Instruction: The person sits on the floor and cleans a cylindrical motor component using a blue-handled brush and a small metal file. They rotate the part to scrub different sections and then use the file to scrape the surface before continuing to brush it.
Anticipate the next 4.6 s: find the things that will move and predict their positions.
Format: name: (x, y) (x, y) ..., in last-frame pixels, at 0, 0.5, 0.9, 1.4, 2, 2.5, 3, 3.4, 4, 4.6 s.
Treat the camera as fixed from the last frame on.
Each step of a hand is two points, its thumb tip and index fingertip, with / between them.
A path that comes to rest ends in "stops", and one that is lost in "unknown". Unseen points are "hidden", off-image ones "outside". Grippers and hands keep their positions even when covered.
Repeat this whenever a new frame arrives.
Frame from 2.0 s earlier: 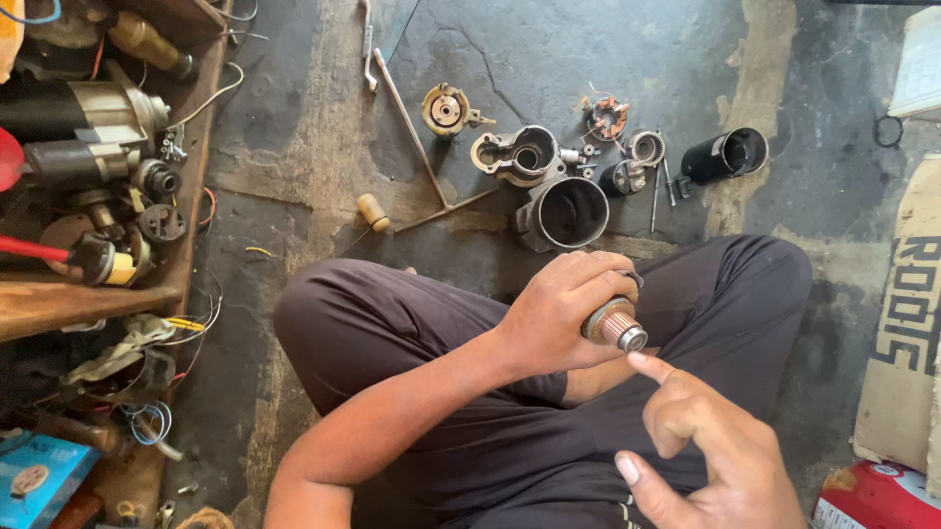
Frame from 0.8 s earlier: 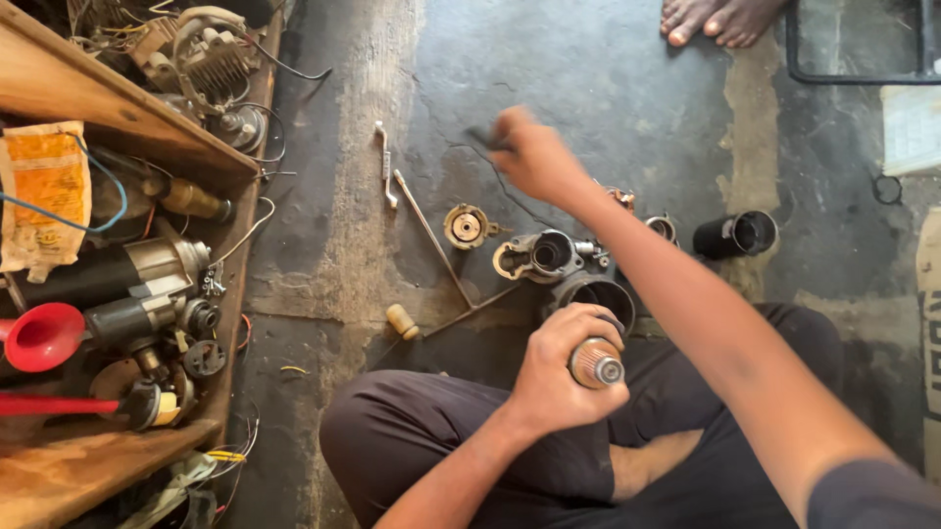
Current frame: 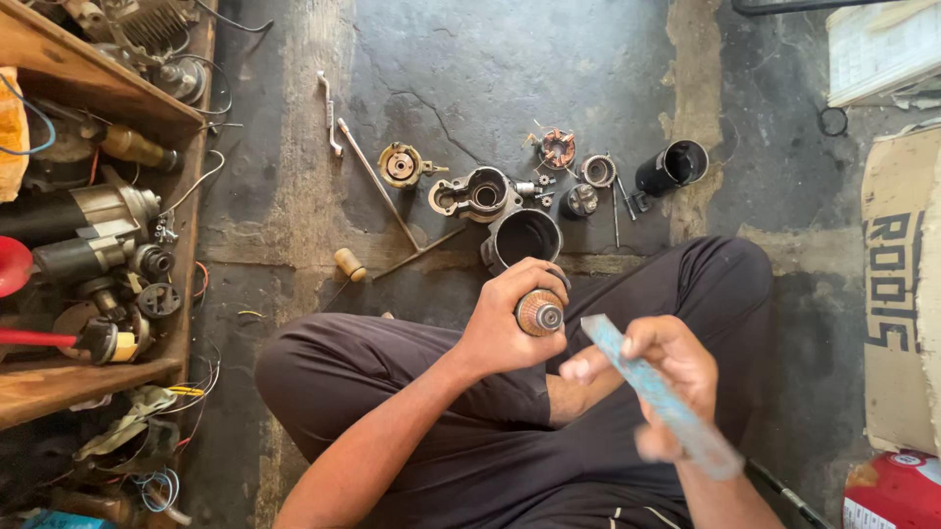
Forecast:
flat blue metal blade: (659, 394) (629, 374) (624, 382) (636, 338) (622, 306) (651, 315) (611, 327) (596, 331) stops
left hand: (558, 329)/(557, 299) (572, 336)/(556, 300) (562, 332)/(553, 298) (565, 327)/(547, 293) (567, 333)/(553, 297) (555, 329)/(551, 294) (562, 336)/(556, 299) (569, 347)/(555, 300) (567, 341)/(559, 302) (577, 345)/(560, 305)
right hand: (664, 431)/(629, 356) (603, 354)/(594, 329) (592, 352)/(577, 327) (610, 333)/(589, 311) (623, 305)/(589, 299) (641, 317)/(624, 286) (566, 327)/(569, 303) (551, 348)/(561, 309) (556, 352)/(559, 318) (555, 352)/(566, 319)

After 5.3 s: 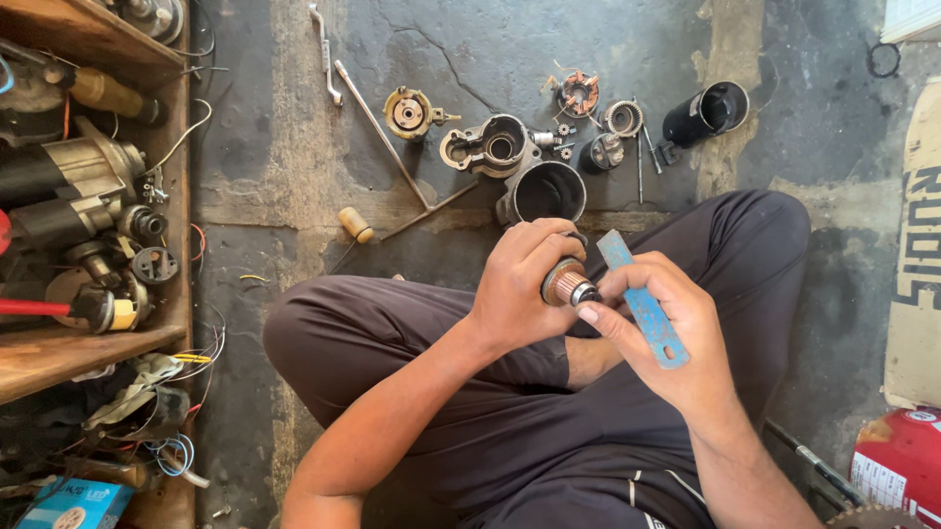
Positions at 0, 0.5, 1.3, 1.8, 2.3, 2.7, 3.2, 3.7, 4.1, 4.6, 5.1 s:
flat blue metal blade: (643, 300) (682, 350) (650, 305) (645, 292) (679, 285) (682, 357) (683, 341) (683, 335) (675, 323) (693, 316) (692, 309)
right hand: (585, 310)/(605, 297) (606, 343)/(635, 335) (603, 319)/(611, 307) (589, 301)/(600, 288) (643, 274)/(636, 266) (643, 326)/(658, 301) (631, 311)/(637, 296) (631, 310)/(637, 292) (622, 306)/(624, 301) (636, 300)/(648, 282) (635, 299)/(646, 276)

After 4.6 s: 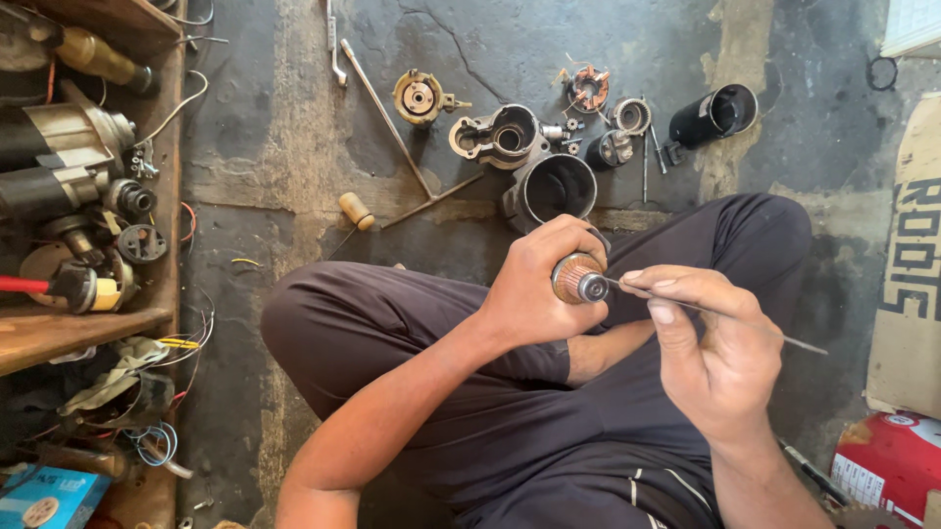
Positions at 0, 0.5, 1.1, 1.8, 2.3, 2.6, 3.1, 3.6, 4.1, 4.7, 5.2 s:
flat blue metal blade: (713, 313) (701, 302) (684, 329) (692, 340) (684, 350) (683, 346) (683, 338) (676, 345) (696, 335) (709, 323) (726, 332)
left hand: (596, 299)/(594, 263) (597, 302)/(594, 263) (595, 303)/(594, 266) (597, 313)/(598, 273) (597, 315)/(599, 275) (596, 310)/(592, 274) (594, 309)/(592, 272) (597, 307)/(592, 268) (599, 311)/(597, 274) (601, 310)/(598, 271) (601, 318)/(600, 273)
right hand: (655, 297)/(668, 278) (653, 295)/(664, 273) (632, 299)/(649, 284) (636, 314)/(651, 300) (632, 316)/(650, 298) (634, 313)/(655, 300) (634, 317)/(650, 303) (620, 323)/(641, 307) (643, 308)/(660, 293) (651, 301)/(661, 286) (663, 329)/(663, 310)

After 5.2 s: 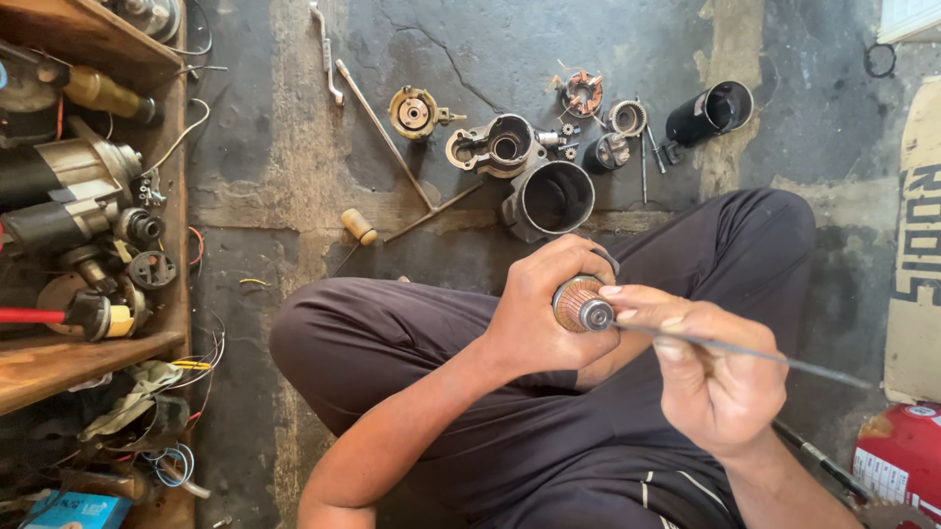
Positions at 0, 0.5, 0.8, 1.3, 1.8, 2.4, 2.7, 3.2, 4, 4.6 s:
motor armature with copper commutator: (579, 303) (580, 297) (583, 298) (555, 257) (563, 254) (581, 285) (560, 274) (571, 288) (598, 308) (570, 281)
flat blue metal blade: (738, 351) (716, 345) (685, 364) (716, 206) (666, 214) (609, 224) stops
small dark piece of sandpaper: hidden hidden hidden (592, 246) (602, 236) (652, 248) (656, 266) (593, 297) (596, 306) (597, 312)
left hand: (607, 325)/(604, 279) (621, 313)/(603, 273) (621, 309)/(602, 273) (577, 291)/(588, 257) (575, 283)/(594, 254) (599, 321)/(620, 292) (574, 293)/(566, 258) (556, 288)/(567, 266) (595, 302)/(609, 278) (548, 216)/(550, 234)
right hand: (671, 338)/(670, 318) (651, 328)/(658, 311) (632, 322)/(647, 306) (683, 227)/(684, 224) (606, 270)/(625, 233) (627, 249)/(622, 231) (652, 273)/(665, 230) (613, 318)/(599, 297) (595, 305)/(607, 301) (566, 321)/(617, 266)

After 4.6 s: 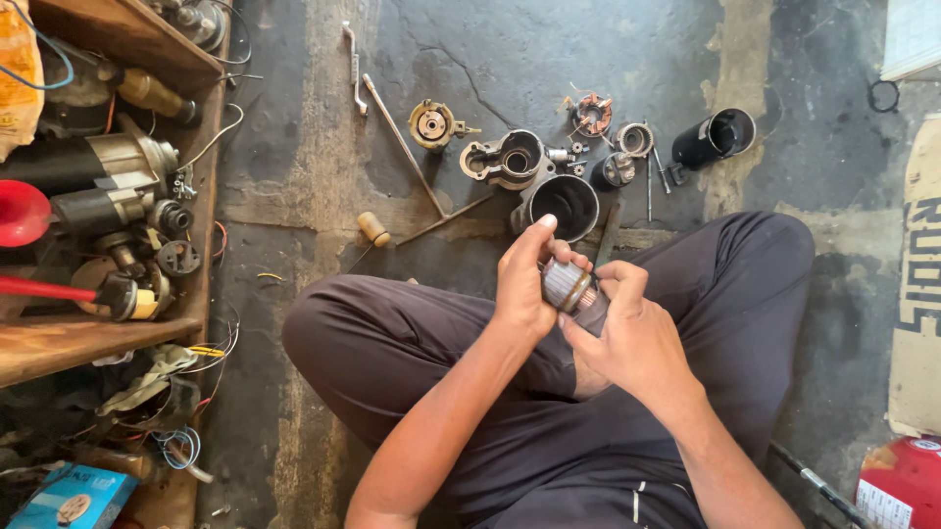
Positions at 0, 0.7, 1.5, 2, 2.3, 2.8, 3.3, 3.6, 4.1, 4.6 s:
motor armature with copper commutator: (566, 285) (561, 287) (549, 287) (547, 291) (554, 292) (548, 288) (539, 290) (540, 287) (544, 291) (550, 292)
left hand: (546, 224)/(548, 242) (561, 250)/(538, 245) (554, 255)/(523, 259) (555, 260)/(521, 263) (556, 262)/(526, 265) (552, 258)/(521, 261) (542, 260)/(511, 263) (541, 259)/(509, 262) (546, 261)/(515, 267) (552, 264)/(521, 268)
right hand: (562, 322)/(609, 270) (597, 306)/(584, 271) (562, 309)/(569, 299) (567, 300)/(579, 305) (573, 321)/(580, 316) (566, 316)/(577, 322) (561, 305)/(571, 303) (562, 312)/(568, 311) (561, 322)/(567, 320) (564, 311)/(581, 316)

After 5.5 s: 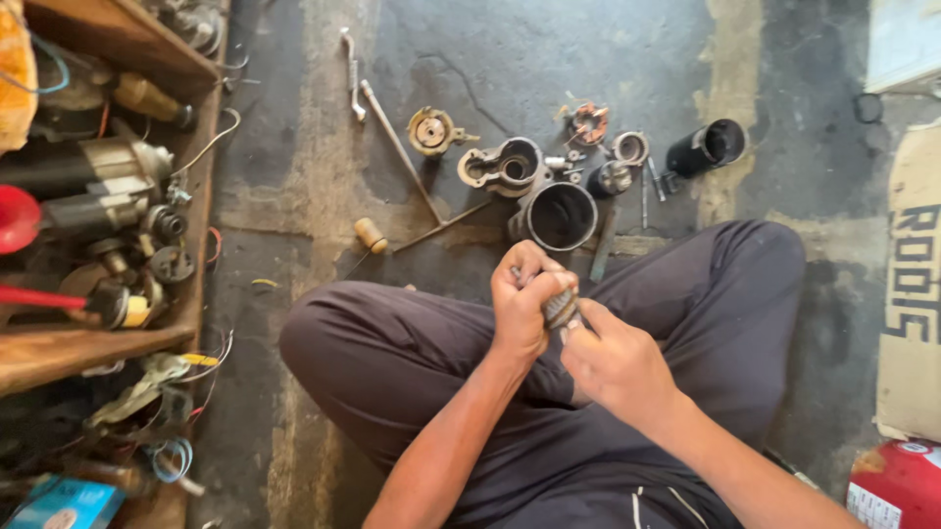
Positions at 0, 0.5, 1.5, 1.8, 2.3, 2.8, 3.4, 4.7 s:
motor armature with copper commutator: (559, 306) (574, 305) (577, 285) (578, 288) (575, 289) (568, 287) stops
small dark piece of sandpaper: hidden (591, 339) (587, 322) (600, 319) (599, 320) (596, 321) hidden hidden
left hand: (562, 279)/(532, 283) (577, 275)/(543, 279) (581, 227)/(551, 255) (582, 232)/(550, 258) (575, 229)/(546, 258) (563, 228)/(543, 260) stops
right hand: (575, 336)/(573, 328) (606, 317)/(603, 316) (603, 294)/(612, 300) (599, 286)/(610, 293) (599, 285)/(609, 292) (597, 295)/(600, 299) (590, 317)/(601, 319) (583, 318)/(596, 320)

